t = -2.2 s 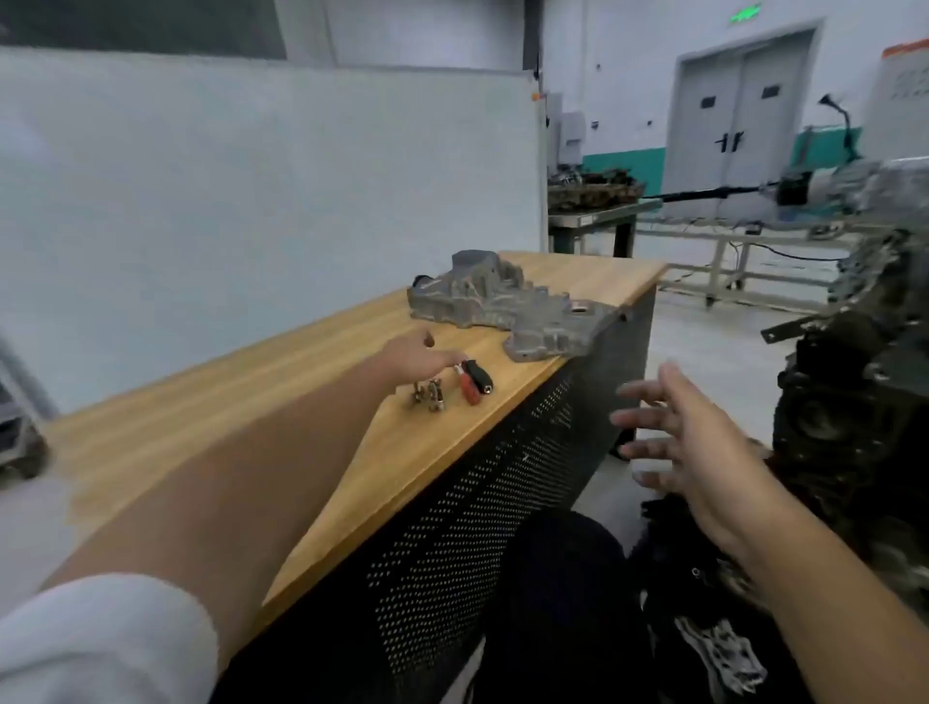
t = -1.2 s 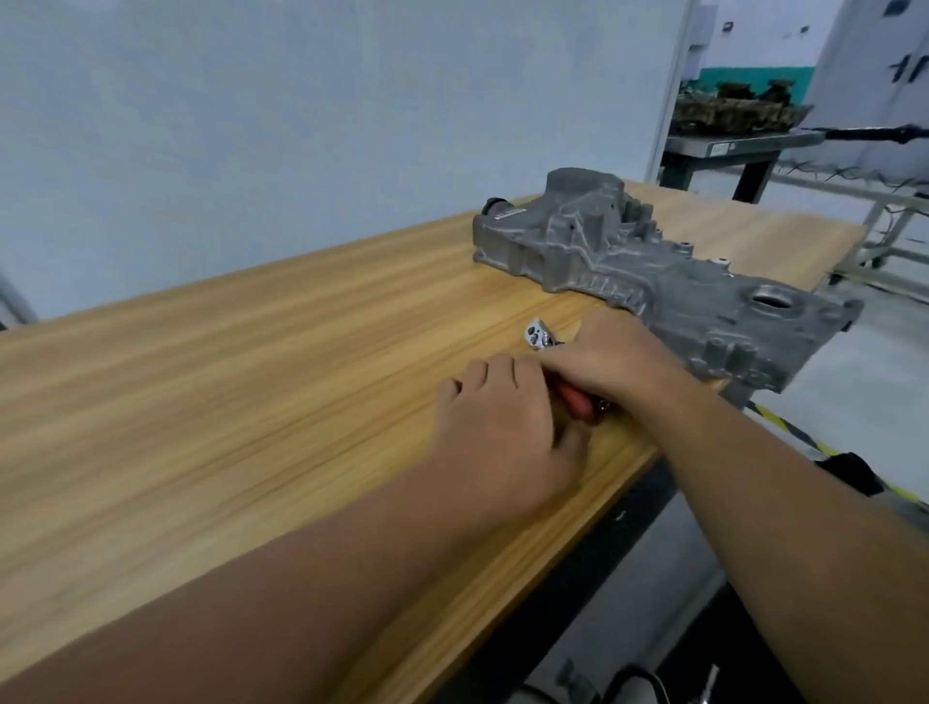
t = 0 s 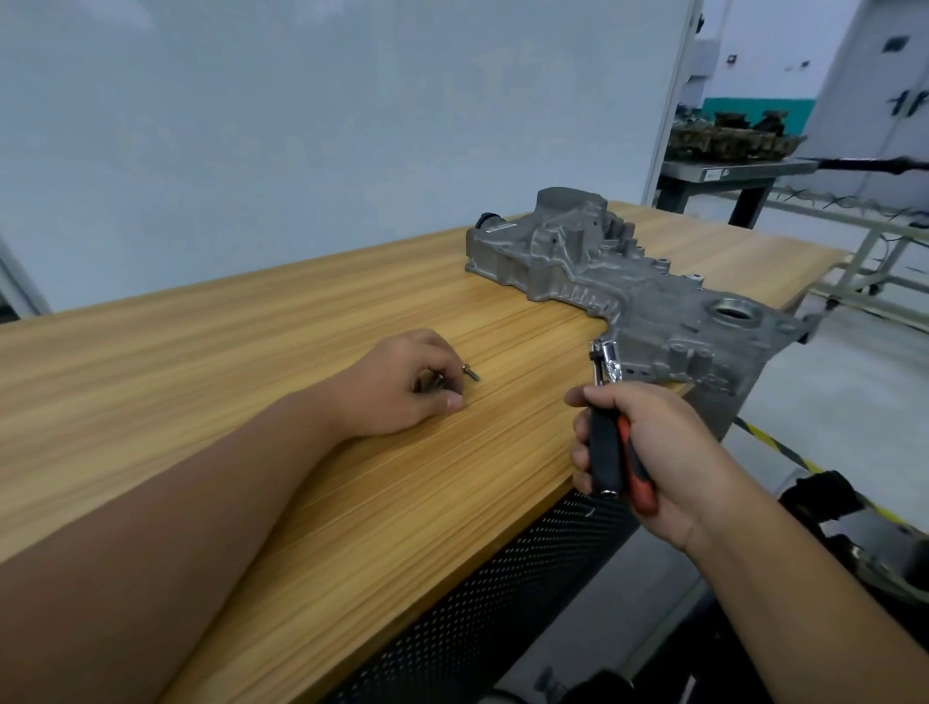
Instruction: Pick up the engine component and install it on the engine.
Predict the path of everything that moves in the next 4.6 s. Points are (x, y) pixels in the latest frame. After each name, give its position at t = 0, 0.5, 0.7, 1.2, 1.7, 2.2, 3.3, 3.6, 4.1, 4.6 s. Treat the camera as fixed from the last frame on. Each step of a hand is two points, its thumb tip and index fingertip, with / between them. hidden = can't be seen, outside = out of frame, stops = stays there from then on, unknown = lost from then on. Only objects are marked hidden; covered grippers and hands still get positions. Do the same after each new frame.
red-handled ratchet wrench: (626, 433) (620, 439) (624, 514) (630, 542) (618, 532) (598, 541) (563, 464) (325, 359) (304, 386) (264, 394)
black-handled socket driver: (604, 428) (592, 467) (589, 540) (596, 586) (573, 575) (529, 384) (508, 345) (350, 273) (327, 337) (337, 341)
small metal socket bit: hidden hidden (549, 392) (579, 423) (580, 416) (436, 293) (340, 242) (317, 229) (327, 307) (345, 305)
left hand: (460, 403)/(465, 394) (463, 294)/(478, 311) (539, 369)/(557, 375) (585, 425)/(593, 419) (580, 421)/(597, 446) (446, 292)/(469, 296) (503, 312)/(537, 348) (377, 245)/(363, 271) (345, 316)/(303, 318) (609, 289)/(596, 290)
right hand: (582, 390)/(564, 399) (589, 387)/(550, 402) (600, 418)/(558, 469) (589, 467)/(569, 482) (585, 446)/(549, 468) (645, 468)/(557, 486) (570, 378)/(510, 423) (499, 284)/(487, 297) (688, 310)/(736, 303) (741, 343)/(779, 358)

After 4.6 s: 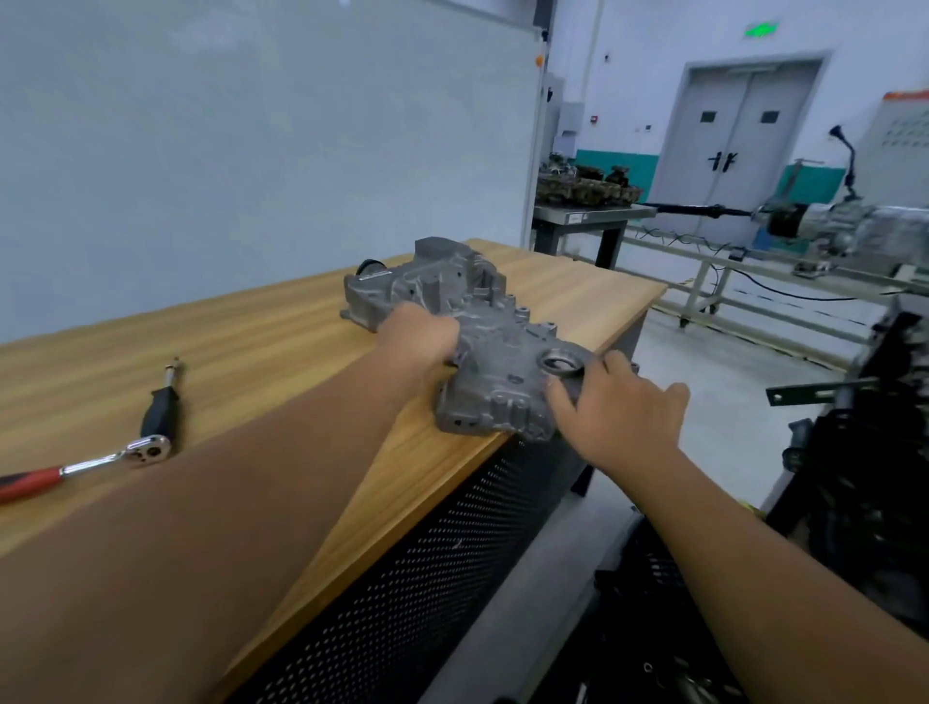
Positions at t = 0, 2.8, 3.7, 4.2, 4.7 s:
grey metal engine timing cover: (472, 331) hidden outside outside hidden

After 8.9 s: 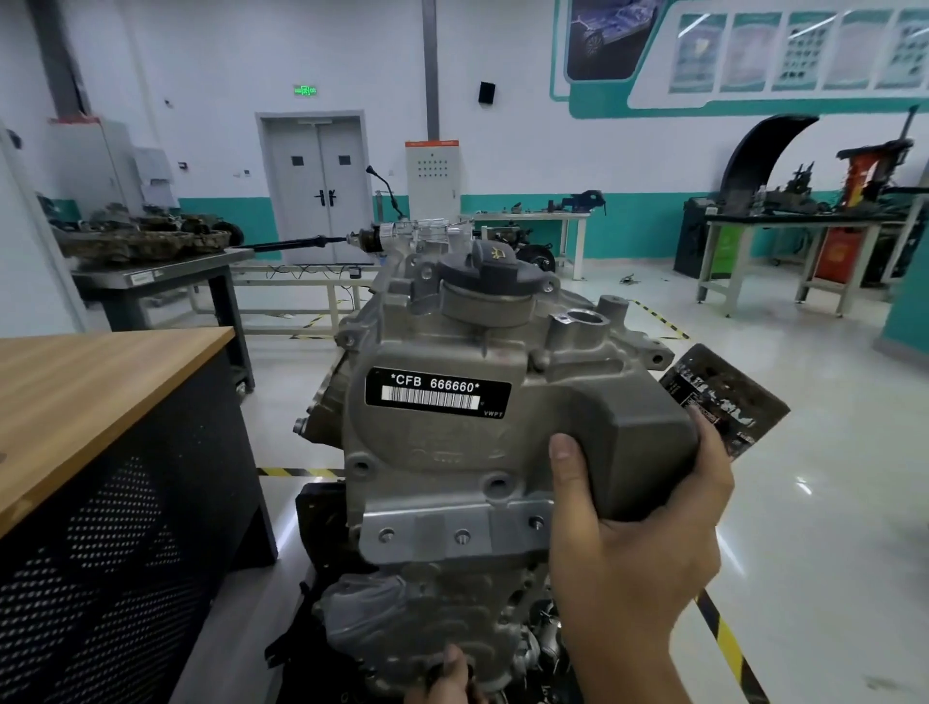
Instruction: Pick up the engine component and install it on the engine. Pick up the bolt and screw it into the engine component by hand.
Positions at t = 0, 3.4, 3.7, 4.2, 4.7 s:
grey metal engine timing cover: hidden (474, 479) (470, 477) (465, 476) (515, 457)

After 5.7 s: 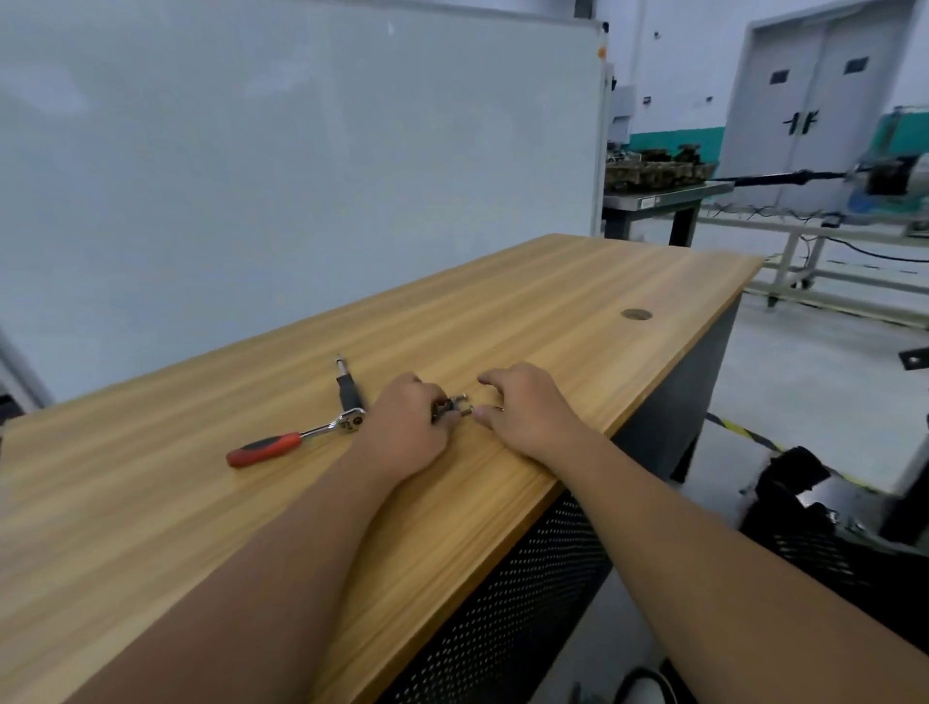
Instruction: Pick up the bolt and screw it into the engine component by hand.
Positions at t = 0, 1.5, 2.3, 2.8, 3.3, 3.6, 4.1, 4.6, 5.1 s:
bunch of small steel bolts: (449, 406) (605, 420) hidden hidden hidden hidden hidden hidden hidden
single steel bolt: hidden (602, 396) hidden hidden outside outside outside outside outside
left hand: (456, 412)/(448, 408) (489, 394)/(478, 393) outside unknown
right hand: (472, 408)/(479, 373) (608, 383)/(595, 402) unknown

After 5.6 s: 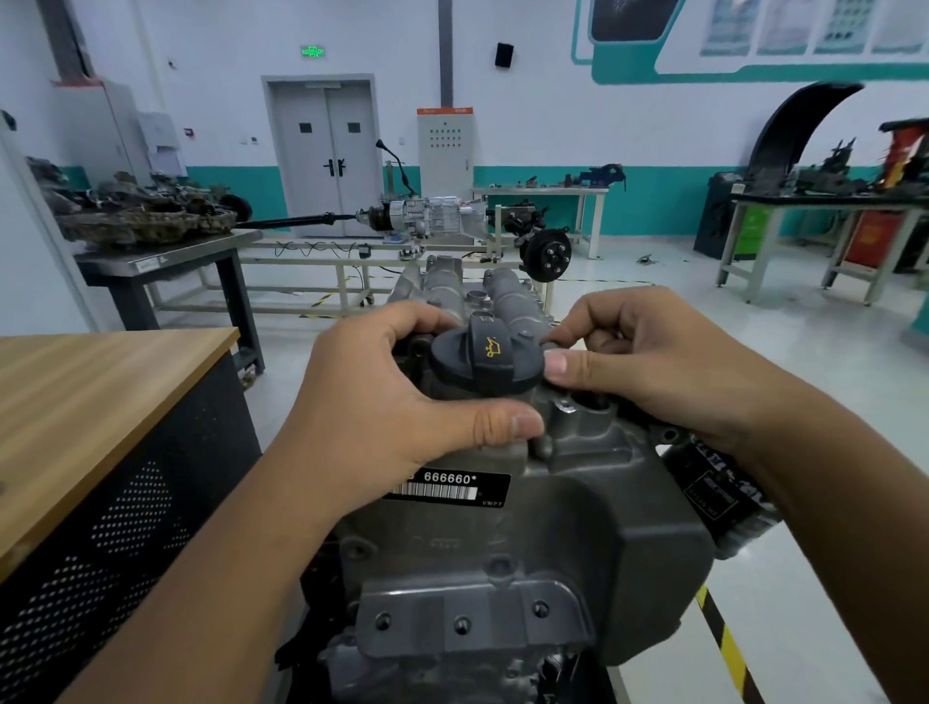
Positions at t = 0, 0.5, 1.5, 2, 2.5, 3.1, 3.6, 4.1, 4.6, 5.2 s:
grey metal engine timing cover: (489, 584) (485, 588) (488, 602) (472, 622) (460, 630) (479, 617) (461, 633) (473, 626) (476, 631) (481, 612)
left hand: (541, 429)/(484, 338) (546, 425)/(483, 335) (547, 414)/(481, 346) (546, 407)/(471, 334) (546, 408)/(461, 347) (543, 412)/(472, 327) (542, 418)/(468, 349) (544, 415)/(493, 307) (555, 453)/(499, 327) (549, 431)/(489, 337)
right hand: (537, 371)/(546, 360) (565, 366)/(544, 358) (549, 359)/(549, 354) (548, 359)/(572, 378) (555, 351)/(575, 371) (547, 337)/(567, 376) (556, 333)/(576, 385) (558, 334)/(579, 383) (555, 336)/(578, 383) (548, 341)/(569, 384)

